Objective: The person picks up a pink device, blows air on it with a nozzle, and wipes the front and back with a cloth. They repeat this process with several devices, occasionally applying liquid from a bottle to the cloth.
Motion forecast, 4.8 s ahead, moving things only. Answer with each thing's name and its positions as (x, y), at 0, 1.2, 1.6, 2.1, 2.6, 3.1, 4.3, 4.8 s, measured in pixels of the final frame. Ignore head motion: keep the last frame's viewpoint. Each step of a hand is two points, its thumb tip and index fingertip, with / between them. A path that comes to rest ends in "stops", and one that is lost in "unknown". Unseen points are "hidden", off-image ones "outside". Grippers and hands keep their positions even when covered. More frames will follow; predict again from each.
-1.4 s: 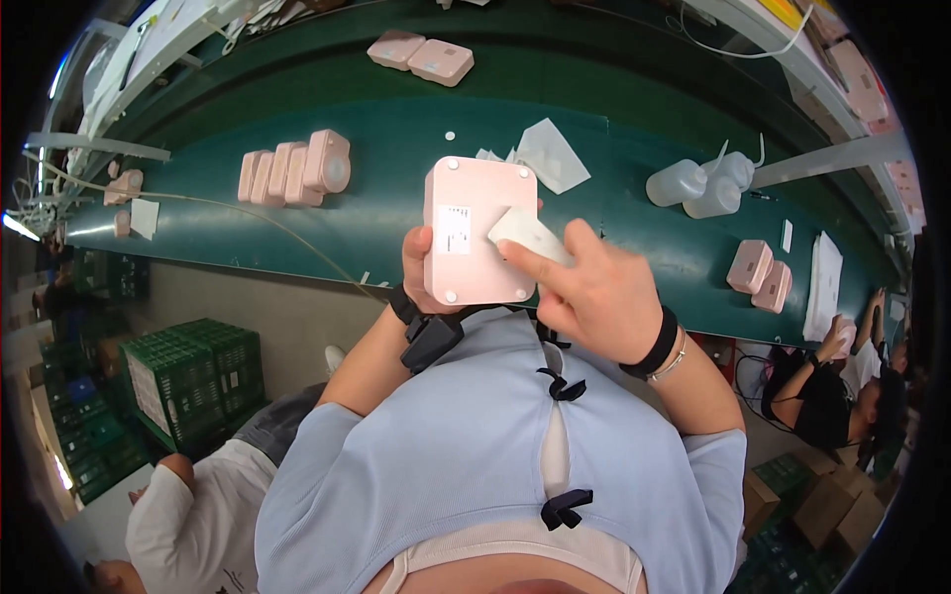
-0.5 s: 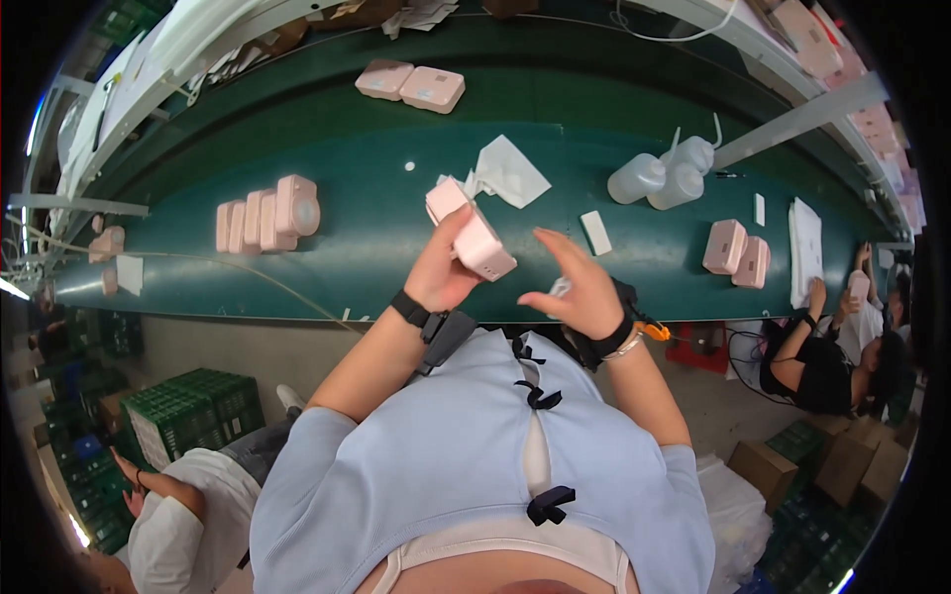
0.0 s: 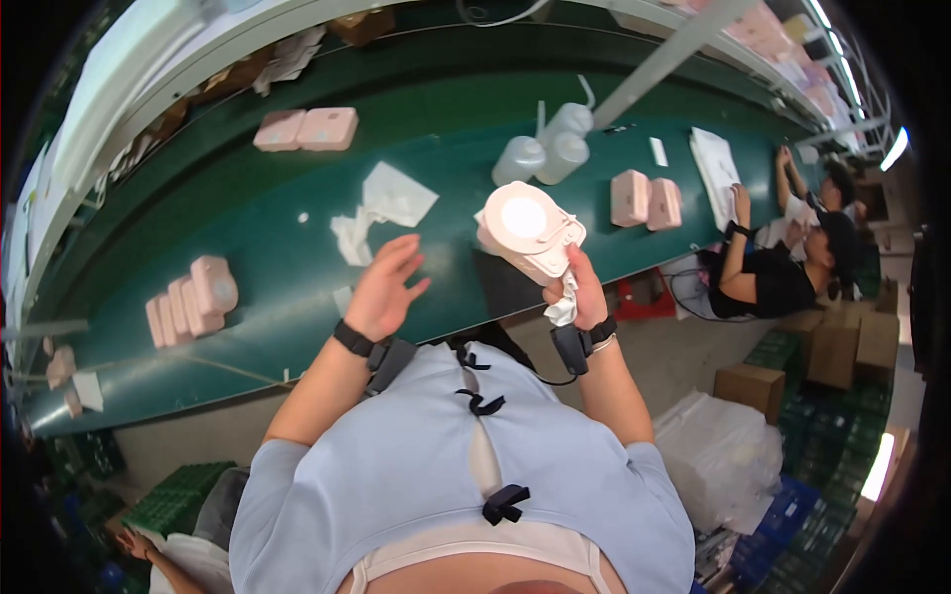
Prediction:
pink device: (530, 232) (689, 206) stops
pink device: (328, 129) (373, 111) (379, 114) (306, 207) (244, 249) (235, 259) stops
pink device: (279, 131) (279, 131) (279, 131) (279, 131) (279, 131) (419, 102) (420, 257) (420, 283)
orange air blow gun: (577, 300) (577, 300) (577, 300) (577, 300) hidden hidden (575, 300) (638, 266)
small white wiping cloth: (563, 301) (683, 251) (634, 223) (544, 181) (426, 142) (412, 117) (571, 335) (613, 298)
left hand: (402, 244)/(413, 241) (404, 134)/(385, 114) (420, 114)/(417, 103) (328, 227)/(287, 197) (266, 278)/(237, 274) (262, 285)/(228, 278) (448, 279)/(447, 247) (463, 313)/(438, 280)
right hand: (571, 256)/(547, 247) (695, 255)/(689, 251) (740, 255)/(731, 254) (659, 178)/(634, 182) (410, 142)/(410, 139) (418, 96)/(415, 105) (567, 309)/(567, 302) (618, 269)/(617, 261)

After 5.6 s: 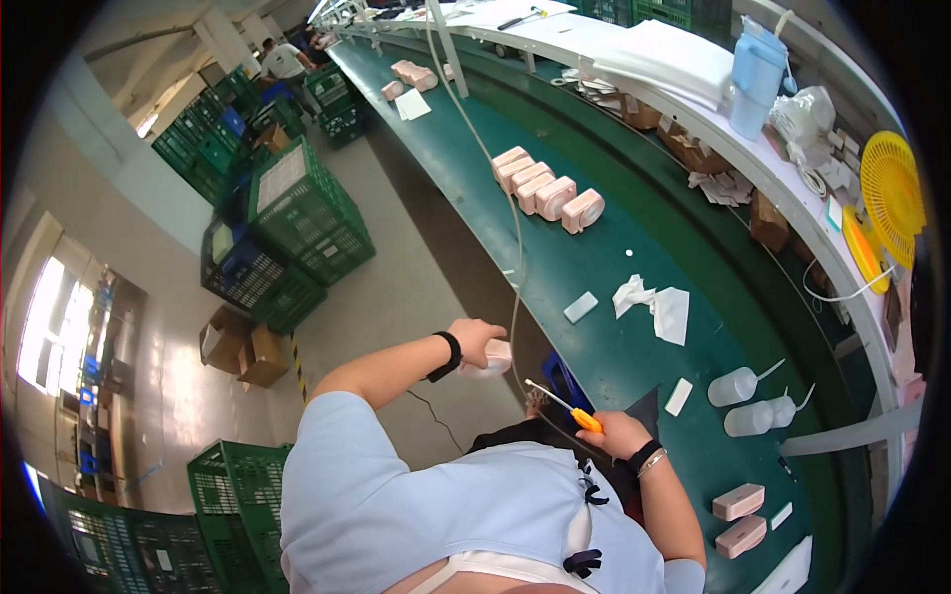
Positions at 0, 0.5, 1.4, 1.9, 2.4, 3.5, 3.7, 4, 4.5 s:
pink device: (492, 356) (473, 352) (530, 352) (631, 410) (650, 424) (657, 442) (689, 438) (694, 416) (696, 488)
orange air blow gun: (587, 420) (585, 423) (625, 455) (660, 518) (649, 520) hidden hidden hidden hidden
small white wiping cloth: hidden hidden (618, 497) (624, 522) (616, 532) (673, 501) (674, 507) (655, 534) hidden
left hand: (480, 357)/(492, 341) (463, 339)/(468, 327) (495, 332)/(524, 347) (584, 396)/(600, 341) (609, 418)/(620, 363) (619, 452)/(623, 463) (656, 428)/(667, 411) (681, 405)/(684, 411) (710, 480)/(701, 489)
right hand: (580, 435)/(599, 432) (578, 439)/(594, 436) (609, 471)/(613, 469) (657, 505)/(658, 510) (639, 511)/(636, 512) (696, 499)/(700, 486) (697, 506)/(695, 494) (684, 510)/(686, 502) (677, 526)/(709, 511)

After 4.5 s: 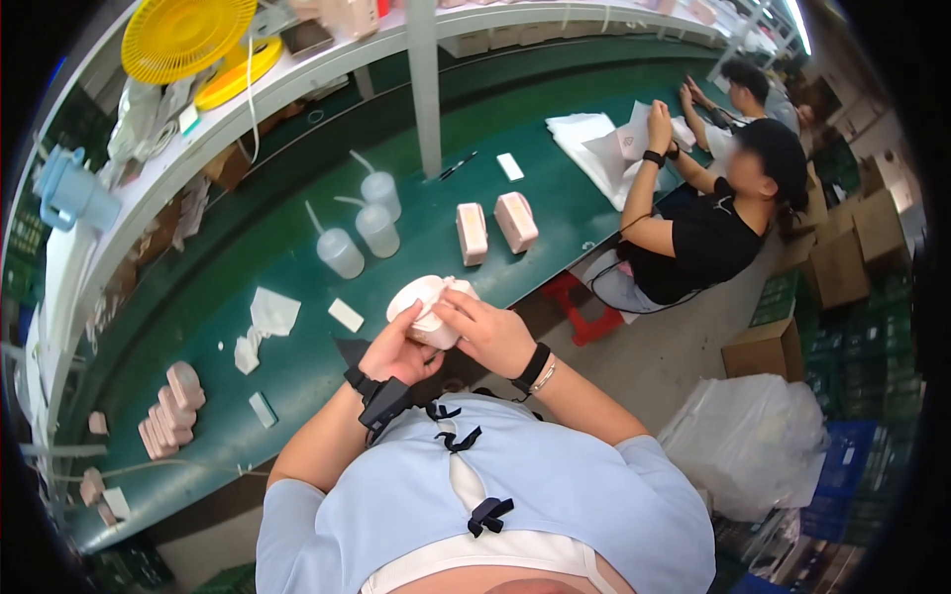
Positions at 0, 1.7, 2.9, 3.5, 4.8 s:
pink device: (184, 386) (184, 380) (240, 404) (266, 406) hidden
pink device: (431, 310) (644, 160) stops
orange air blow gun: hidden (509, 328) (486, 342) (480, 307) (341, 423)
left hand: (417, 302)/(434, 305) (206, 383)/(186, 379) (225, 404)/(240, 390) (250, 401)/(269, 392) (279, 492)/(259, 472)
right hand: (465, 341)/(446, 310) (499, 415)/(501, 418) (457, 346)/(460, 339) (465, 328)/(474, 311) (366, 425)/(357, 411)

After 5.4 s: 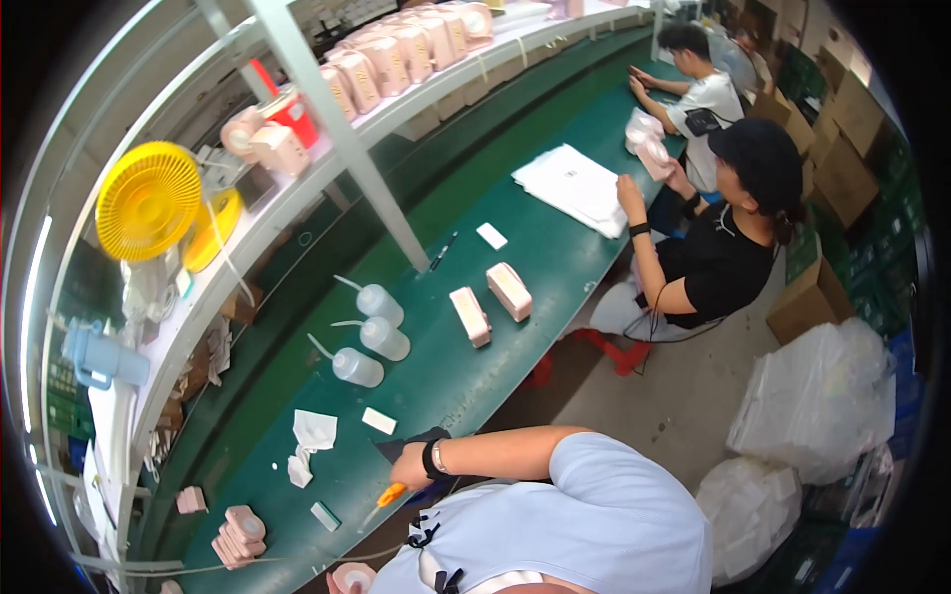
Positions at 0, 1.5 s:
pink device: (352, 581) (306, 514)
orange air blow gun: (392, 493) (529, 396)
left hand: (357, 580)/(346, 568) (284, 514)/(297, 498)
right hand: (411, 501)/(405, 490) (498, 433)/(504, 429)

